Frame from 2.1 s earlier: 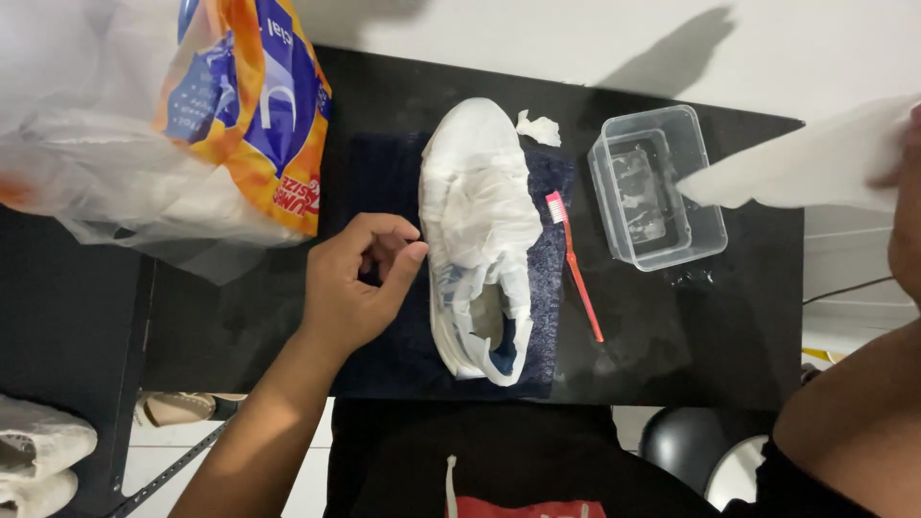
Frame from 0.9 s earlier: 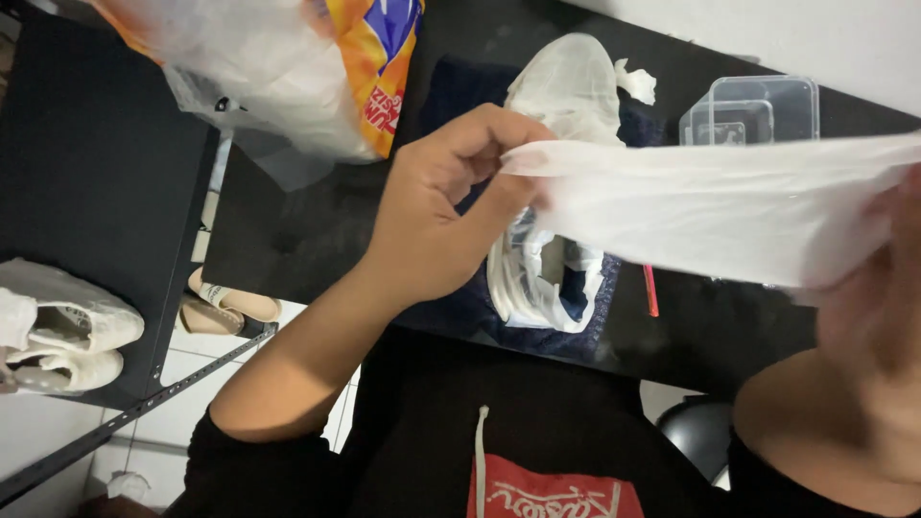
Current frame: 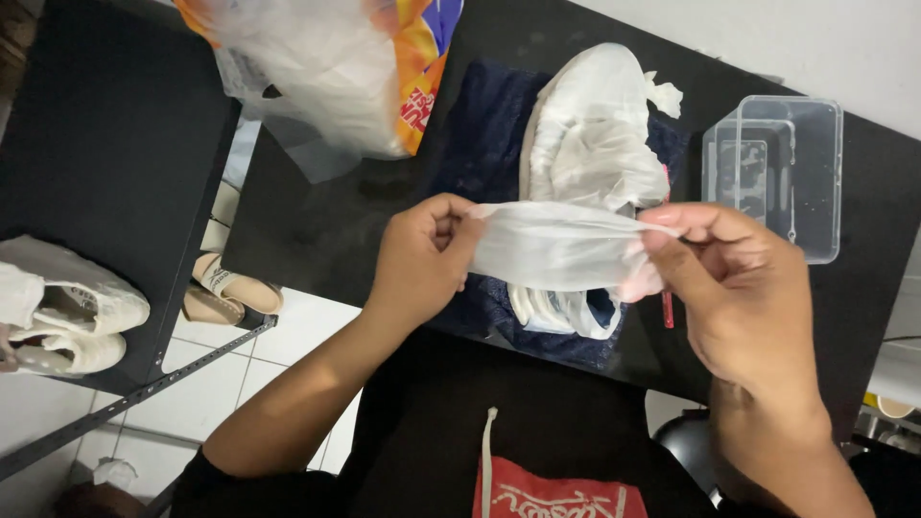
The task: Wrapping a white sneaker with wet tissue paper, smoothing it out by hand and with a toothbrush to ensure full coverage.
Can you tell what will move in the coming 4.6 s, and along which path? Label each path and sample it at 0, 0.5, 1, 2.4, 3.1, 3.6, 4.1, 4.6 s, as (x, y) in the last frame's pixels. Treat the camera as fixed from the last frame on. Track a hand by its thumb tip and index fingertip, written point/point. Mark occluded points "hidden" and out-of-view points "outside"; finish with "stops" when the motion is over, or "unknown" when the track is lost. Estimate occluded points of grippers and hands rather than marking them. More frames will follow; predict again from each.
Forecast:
wet white tissue sheet: (564, 248) (599, 252) (572, 254) (560, 235) (614, 215) hidden hidden hidden
left hand: (481, 218)/(483, 232) (519, 232)/(504, 207) (541, 270)/(581, 263) (543, 357)/(561, 265) (642, 257)/(645, 145) (587, 354)/(612, 266) (554, 350)/(565, 263) (650, 331)/(641, 244)
right hand: (649, 235)/(644, 220) (675, 262)/(683, 230) (621, 301)/(579, 245) (687, 259)/(676, 250) (697, 228)/(699, 207) (698, 228)/(702, 232) (681, 240)/(680, 238) (714, 229)/(704, 218)

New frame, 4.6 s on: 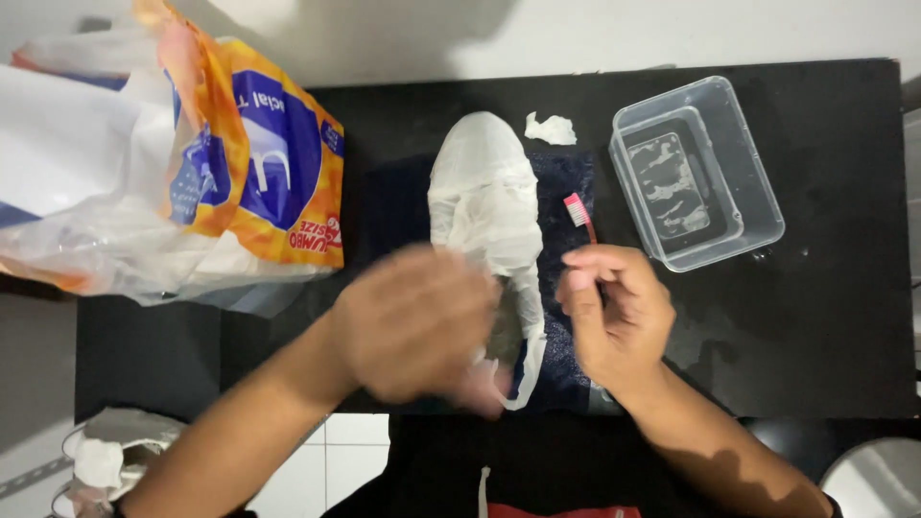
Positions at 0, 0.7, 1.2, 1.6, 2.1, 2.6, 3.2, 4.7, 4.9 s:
white sneaker wrapped in tissue: (492, 248) (492, 248) (492, 248) (492, 248) (492, 248) (492, 248) (492, 248) (484, 264) (474, 268)
left hand: (509, 411)/(486, 325) (508, 301)/(505, 216) (474, 288)/(428, 233) (482, 301)/(435, 257) (447, 254)/(439, 221) (466, 248)/(463, 240) (466, 280)/(473, 272) (527, 371)/(415, 288) (462, 372)/(383, 278)
right hand: (579, 274)/(571, 263) (490, 308)/(519, 242) (530, 276)/(528, 247) (511, 280)/(522, 260) (520, 220)/(532, 182) (515, 213)/(510, 216) (533, 248)/(518, 248) (565, 361)/(547, 282) (562, 351)/(535, 291)

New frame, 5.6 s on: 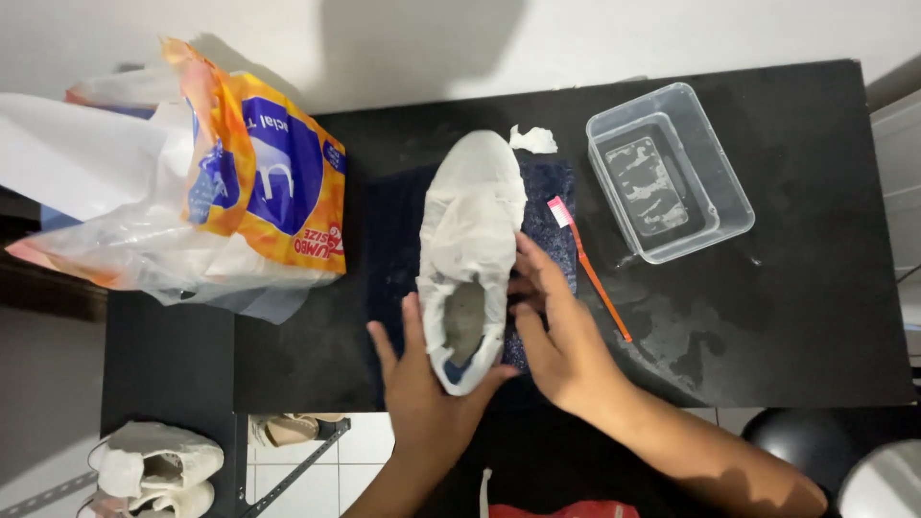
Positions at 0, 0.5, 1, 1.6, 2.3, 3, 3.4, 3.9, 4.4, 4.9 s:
white sneaker wrapped in tissue: (471, 259) (472, 256) (474, 254) (475, 253) (473, 253) (474, 252) (456, 258) (460, 255) (447, 248) (465, 253)
left hand: (512, 374)/(402, 305) (464, 378)/(418, 305) (450, 383)/(417, 305) (459, 385)/(417, 305) (457, 381)/(413, 301) (459, 374)/(409, 304) (361, 361)/(358, 282) (374, 350)/(382, 257) (459, 310)/(353, 339) (395, 292)/(397, 224)
right hand: (523, 309)/(518, 236) (481, 383)/(508, 326) (471, 384)/(489, 329) (465, 383)/(500, 332) (469, 377)/(502, 329) (479, 372)/(506, 325) (527, 314)/(525, 276) (524, 296)/(519, 232) (440, 303)/(488, 303) (509, 275)/(482, 218)

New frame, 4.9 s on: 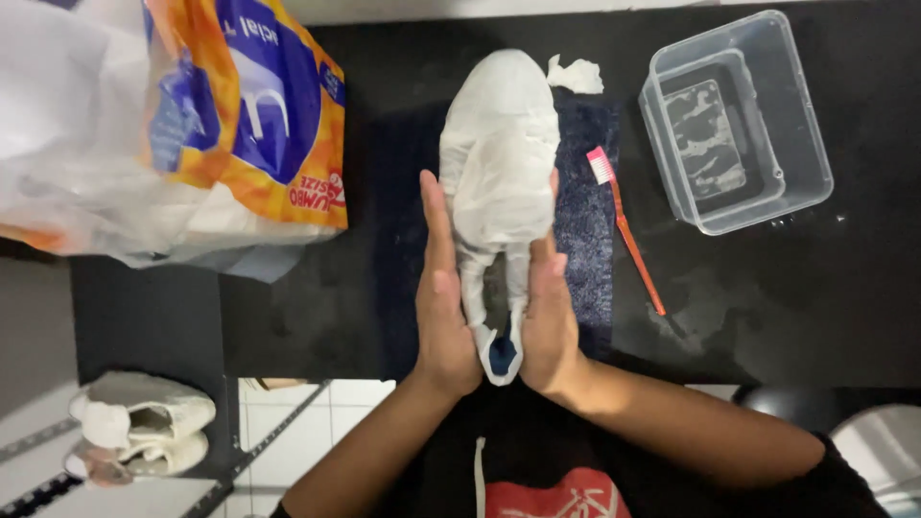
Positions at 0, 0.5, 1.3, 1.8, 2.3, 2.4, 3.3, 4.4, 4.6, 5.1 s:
left hand: (431, 265)/(426, 177) (434, 127)/(436, 60) (487, 83)/(493, 42) (500, 64)/(497, 41) (500, 86)/(492, 37) (501, 87)/(491, 39) (456, 155)/(459, 85) (436, 154)/(446, 95) (436, 154)/(446, 92) (436, 238)/(430, 165)
right hand: (564, 246)/(528, 172) (595, 89)/(587, 36) (512, 56)/(508, 3) (513, 50)/(500, 22) (501, 75)/(498, 33) (509, 74)/(504, 28) (562, 198)/(547, 126) (539, 158)/(536, 157) (555, 159)/(548, 122) (567, 229)/(565, 159)

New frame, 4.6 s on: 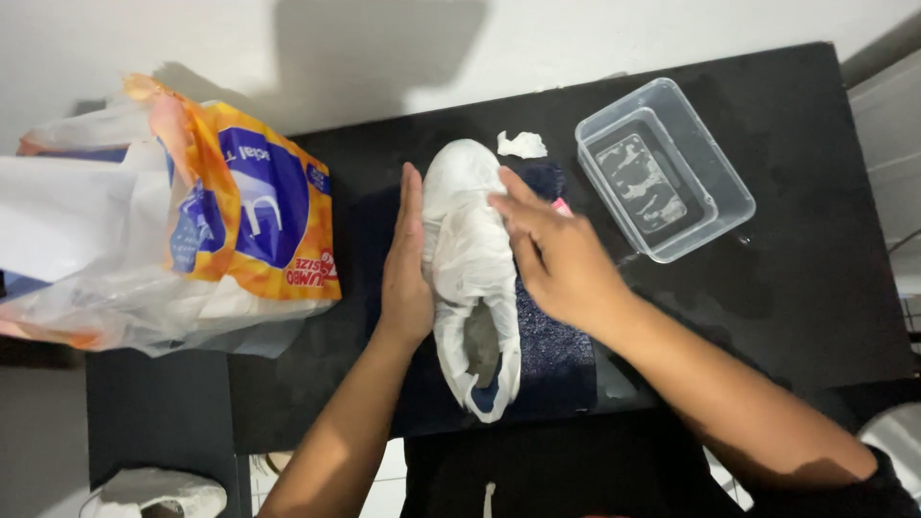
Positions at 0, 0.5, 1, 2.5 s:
left hand: (409, 224)/(412, 174) (414, 295)/(404, 234) (471, 314)/(423, 225) (471, 422)/(474, 383)
right hand: (508, 215)/(497, 187) (523, 272)/(515, 215) (490, 313)/(529, 212) (501, 427)/(500, 381)

